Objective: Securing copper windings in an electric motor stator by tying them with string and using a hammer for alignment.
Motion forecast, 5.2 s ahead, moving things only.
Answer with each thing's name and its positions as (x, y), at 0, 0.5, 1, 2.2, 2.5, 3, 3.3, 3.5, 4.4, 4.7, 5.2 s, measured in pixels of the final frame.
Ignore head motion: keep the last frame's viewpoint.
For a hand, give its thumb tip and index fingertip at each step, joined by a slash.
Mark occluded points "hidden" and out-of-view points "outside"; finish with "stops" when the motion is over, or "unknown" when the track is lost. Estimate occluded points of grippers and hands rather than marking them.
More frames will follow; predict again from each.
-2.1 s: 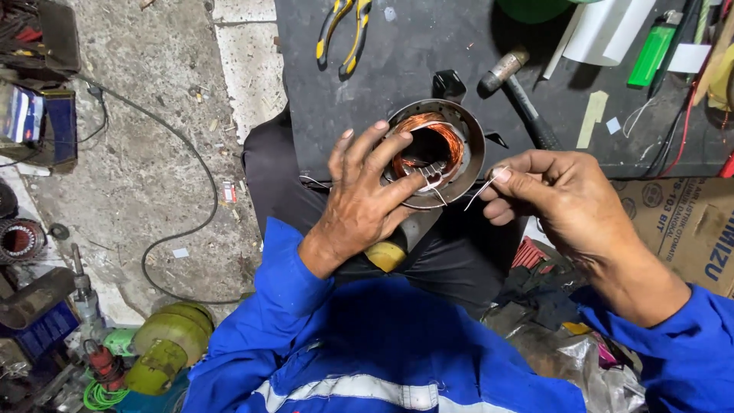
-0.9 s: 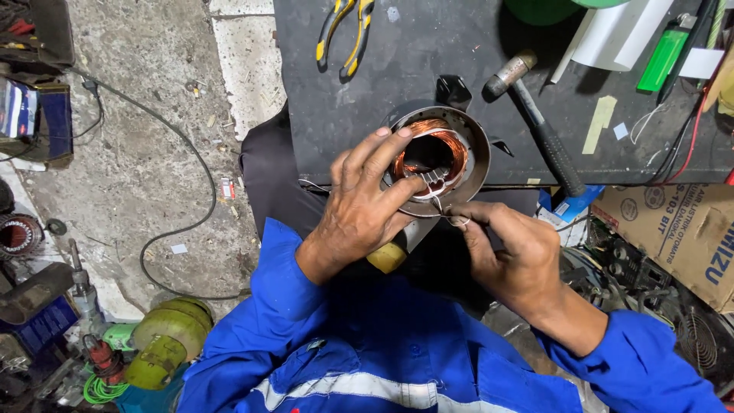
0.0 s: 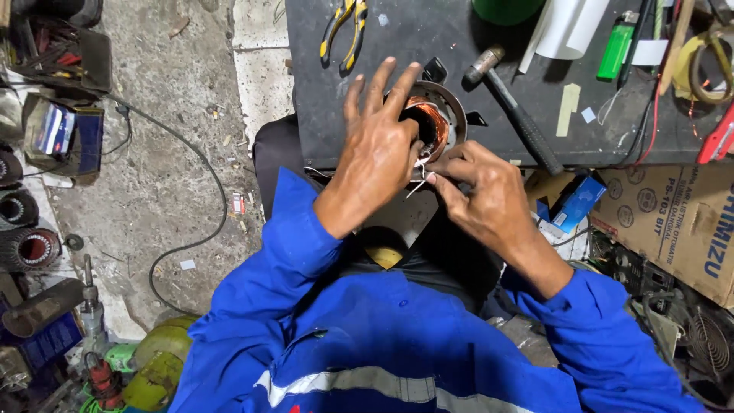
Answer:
white lacing string: (420, 181) (419, 190) (483, 266) (455, 217) (464, 189) (474, 199) (437, 168) (431, 173) (425, 178) (433, 182) (436, 181)
left hand: (409, 141)/(403, 149) (440, 117)/(433, 114) (470, 258)/(468, 250) (489, 292)/(473, 289) (469, 297)/(472, 277) (409, 181)/(412, 174) (414, 172)/(415, 168) (410, 169)/(411, 165) (408, 171)/(408, 165) (409, 171)/(410, 164) (411, 184)/(419, 167)
right hand: (425, 177)/(429, 171) (430, 150)/(435, 116) (699, 319)/(698, 283) (529, 225)/(512, 217) (503, 220)/(484, 221) (555, 204)/(546, 199) (453, 177)/(445, 178) (439, 183)/(434, 189) (439, 189)/(432, 210) (454, 206)/(447, 222) (468, 212)/(451, 219)

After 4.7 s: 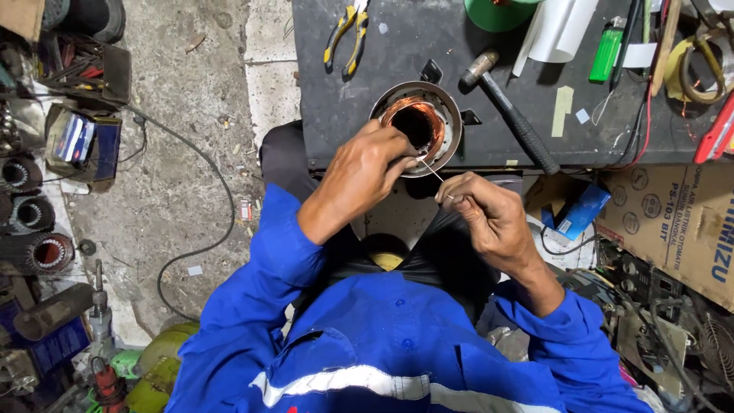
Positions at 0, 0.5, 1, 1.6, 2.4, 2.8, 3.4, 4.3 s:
white lacing string: (432, 171) (436, 172) (455, 155) (444, 170) (493, 185) (495, 188) (501, 185) (433, 173)
left hand: (411, 164)/(411, 157) (412, 177)/(420, 161) (419, 175)/(422, 156) (414, 183)/(417, 165) (417, 208)/(418, 171) (414, 181)/(416, 173) (415, 177)/(415, 174) (401, 169)/(414, 165)
right hand: (452, 194)/(446, 211) (466, 201)/(451, 209) (497, 143)/(486, 145) (480, 134)/(468, 133) (418, 188)/(417, 186) (414, 199)/(417, 195) (440, 212)/(440, 213) (457, 153)/(462, 171)

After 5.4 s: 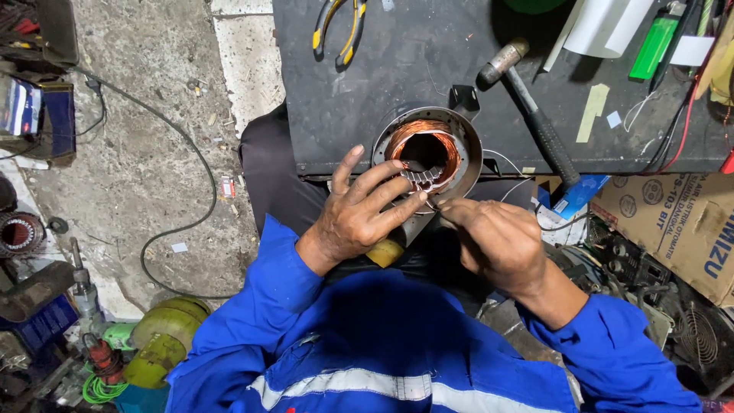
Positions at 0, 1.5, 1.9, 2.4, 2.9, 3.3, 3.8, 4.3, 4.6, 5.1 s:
motor stator with copper windings: (428, 159) (427, 160) (428, 160) (429, 159) (424, 151) (422, 160) (422, 169) (430, 169) stops
white lacing string: (434, 204) (430, 205) (428, 203) (429, 202) (414, 196) (431, 212) (424, 218) (581, 244) (485, 241) (530, 212)
left hand: (415, 210)/(424, 196) (415, 207)/(425, 196) (416, 207)/(424, 196) (418, 211)/(425, 197) (413, 217)/(406, 214) (418, 221)/(408, 215) (414, 215)/(422, 211) (427, 220)/(425, 210) stops
right hand: (452, 228)/(443, 215) (442, 231)/(440, 222) (438, 231)/(435, 221) (434, 228)/(436, 212) (428, 167)/(433, 171) (427, 175)/(433, 173) (464, 139)/(468, 141) outside (519, 223)/(530, 211) (626, 235)/(630, 226)

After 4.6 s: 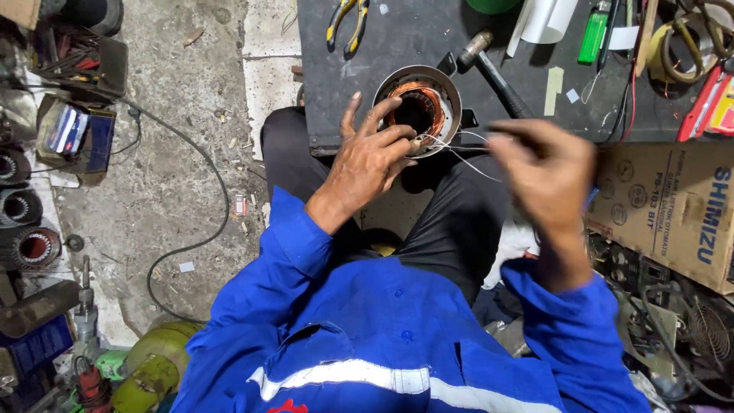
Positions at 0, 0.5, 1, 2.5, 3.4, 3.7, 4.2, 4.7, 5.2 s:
white lacing string: (466, 159) (503, 141) hidden (442, 138) (442, 133) (453, 151) (456, 161) (477, 188) (451, 167)
left hand: (419, 159)/(416, 148) (419, 159)/(416, 149) (422, 159)/(417, 150) (410, 161)/(416, 145) (423, 154)/(419, 140) (422, 156)/(419, 133) (422, 155)/(424, 135) stops
right hand: (490, 136)/(499, 127) (581, 146)/(582, 136) unknown

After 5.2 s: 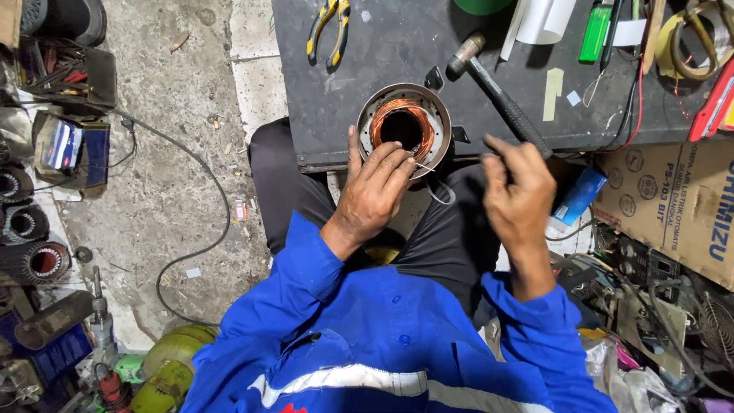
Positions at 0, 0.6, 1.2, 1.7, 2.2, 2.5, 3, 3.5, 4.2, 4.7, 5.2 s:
white lacing string: (443, 189) (419, 179) (477, 191) (416, 173) (417, 172) (417, 169) (412, 166) (409, 168) (403, 180) (444, 186) (515, 201)
left hand: (415, 174)/(413, 161) (407, 180)/(410, 168) (406, 191)/(407, 169) (402, 177)/(407, 168) (399, 169)/(407, 166) (401, 169)/(409, 168) (403, 169)/(408, 170) (397, 168)/(406, 167) (405, 181)/(400, 180) (408, 186)/(407, 174) (413, 189)/(412, 173)
right hand: (489, 156)/(485, 140) (468, 172)/(480, 143) (403, 197)/(402, 200) (425, 213)/(421, 212) (456, 158)/(458, 176) (439, 142)/(447, 170) (431, 156)/(444, 169) (421, 171)/(421, 176) (407, 144)/(418, 149) (446, 90)/(443, 86) (648, 263)/(666, 231)

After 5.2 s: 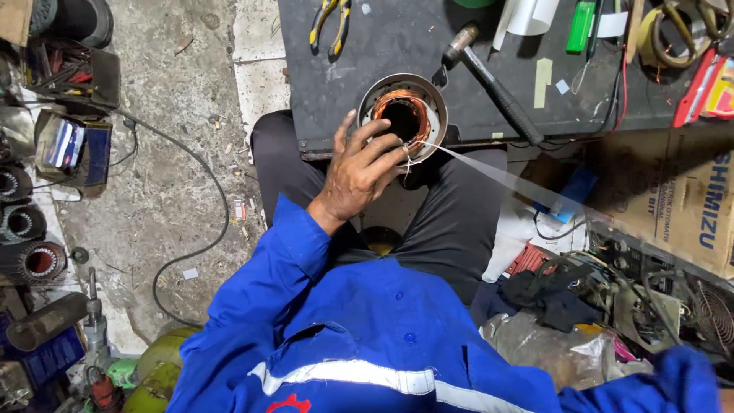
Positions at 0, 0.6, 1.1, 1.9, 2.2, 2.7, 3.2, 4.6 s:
motor stator with copper windings: (403, 118) (397, 122) (399, 121) (400, 119) (399, 118) (397, 118) (394, 105) (392, 112)
white lacing string: (505, 178) (489, 161) (434, 158) (427, 148) (429, 149) (435, 135) (373, 125) (417, 166)
right hand: (629, 228)/(644, 197) (549, 180)/(540, 182) (458, 182)/(474, 159) (425, 170)/(439, 152) (435, 163)/(439, 157) (434, 137)/(422, 145) (376, 128)/(381, 139) (431, 211)/(422, 209)

